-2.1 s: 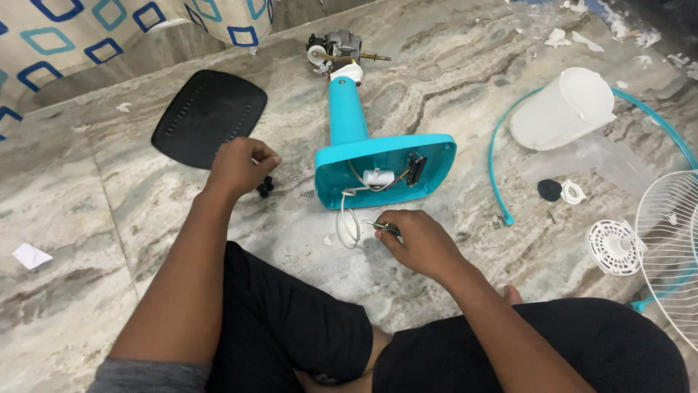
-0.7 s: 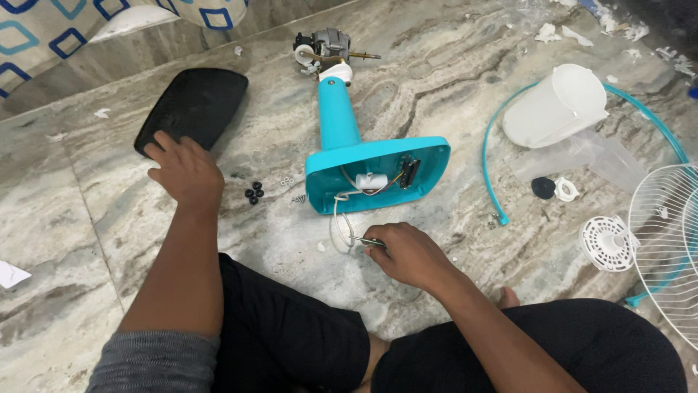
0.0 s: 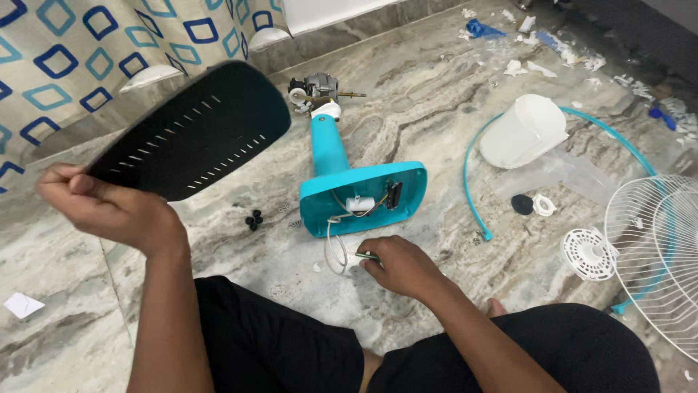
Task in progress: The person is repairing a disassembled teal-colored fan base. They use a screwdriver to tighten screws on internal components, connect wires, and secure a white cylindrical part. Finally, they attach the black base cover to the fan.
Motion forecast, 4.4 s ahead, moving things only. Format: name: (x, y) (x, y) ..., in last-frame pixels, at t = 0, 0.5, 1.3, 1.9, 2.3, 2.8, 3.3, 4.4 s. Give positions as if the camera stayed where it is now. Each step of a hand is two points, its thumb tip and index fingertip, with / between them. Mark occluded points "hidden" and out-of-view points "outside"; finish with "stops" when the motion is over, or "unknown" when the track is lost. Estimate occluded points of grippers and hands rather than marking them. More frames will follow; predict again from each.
black base cover: (196, 133) (324, 192) (373, 217) (372, 206) (372, 203) (395, 210) (405, 277) (391, 287)
green screwdriver: (368, 257) (451, 181) (446, 200) (448, 196) (449, 195) (476, 189) (444, 215) (419, 202)
white power cord: (330, 248) (330, 248) (330, 248) (330, 248) (330, 248) (330, 248) (326, 237) (289, 217)
left hand: (76, 184)/(96, 178) (201, 180)/(222, 194) (315, 211)/(308, 203) (310, 207)/(302, 201) (306, 201)/(296, 196) (292, 218)/(285, 213) (329, 242)/(313, 254) (294, 225)/(285, 215)
right hand: (364, 265)/(362, 254) (445, 184)/(430, 187) (424, 211)/(435, 207) (426, 200)/(437, 191) (429, 199)/(439, 189) (449, 197)/(448, 190) (435, 228)/(437, 221) (406, 195)/(421, 186)

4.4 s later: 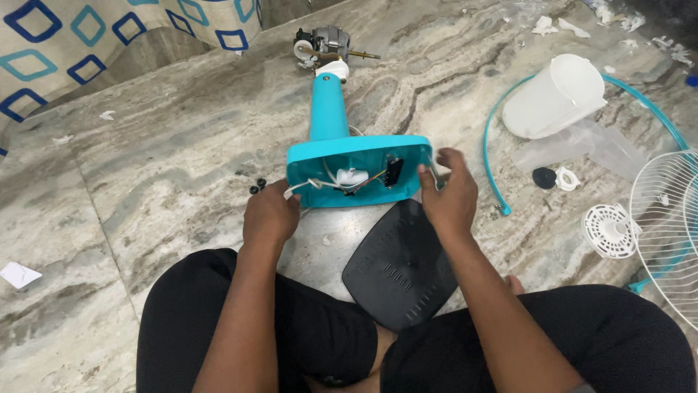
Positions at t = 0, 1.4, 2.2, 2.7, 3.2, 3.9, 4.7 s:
black base cover: (400, 265) (400, 265) (400, 265) (402, 265) (402, 265) (409, 232) (408, 190)
teal fan base with motor: (344, 147) (364, 152) (354, 153) (370, 151) stops
green screwdriver: (436, 175) (457, 163) (448, 195) (445, 204) (442, 209) (491, 200) (473, 195)
white power cord: (297, 189) (321, 193) (307, 201) (322, 200) stops
left hand: (299, 198)/(290, 186) (307, 186)/(309, 185) (300, 191)/(297, 179) (313, 193)/(319, 174) (322, 194)/(322, 173) (322, 199)/(321, 168) (338, 212)/(327, 171)
right hand: (423, 167)/(440, 157) (448, 154)/(450, 161) (429, 210)/(440, 209) (431, 230)/(450, 218) (432, 225)/(446, 224) (465, 192)/(461, 186) (466, 172)/(472, 160)

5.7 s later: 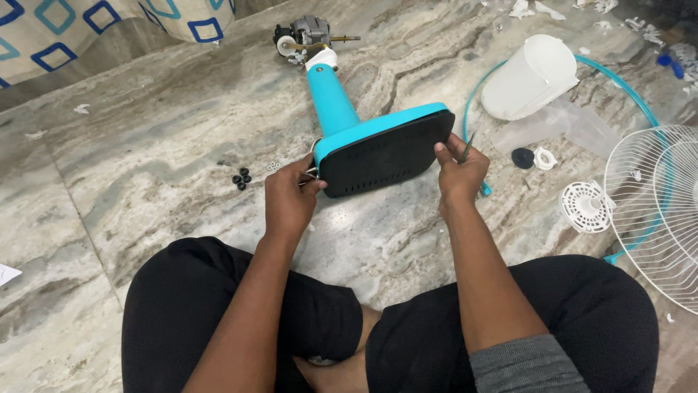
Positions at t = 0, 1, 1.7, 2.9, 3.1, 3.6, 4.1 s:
black base cover: (384, 155) (362, 156) (365, 161) (365, 155) stops
teal fan base with motor: (359, 129) (342, 127) stops
green screwdriver: (466, 151) (456, 144) (460, 140) (459, 130) (457, 132) (453, 133) (449, 131)
white power cord: (311, 172) (287, 175) hidden hidden hidden hidden hidden
left hand: (322, 186)/(316, 149) (300, 177)/(295, 142) (303, 184)/(297, 143) (303, 182)/(294, 146) (299, 182)/(290, 145) (294, 179)/(287, 143) (295, 174)/(288, 142)
right hand: (437, 147)/(445, 138) (427, 140)/(431, 129) (428, 136)/(435, 130) (433, 117)/(442, 137) (431, 117)/(440, 138) (426, 121)/(431, 131) (428, 121)/(425, 121)

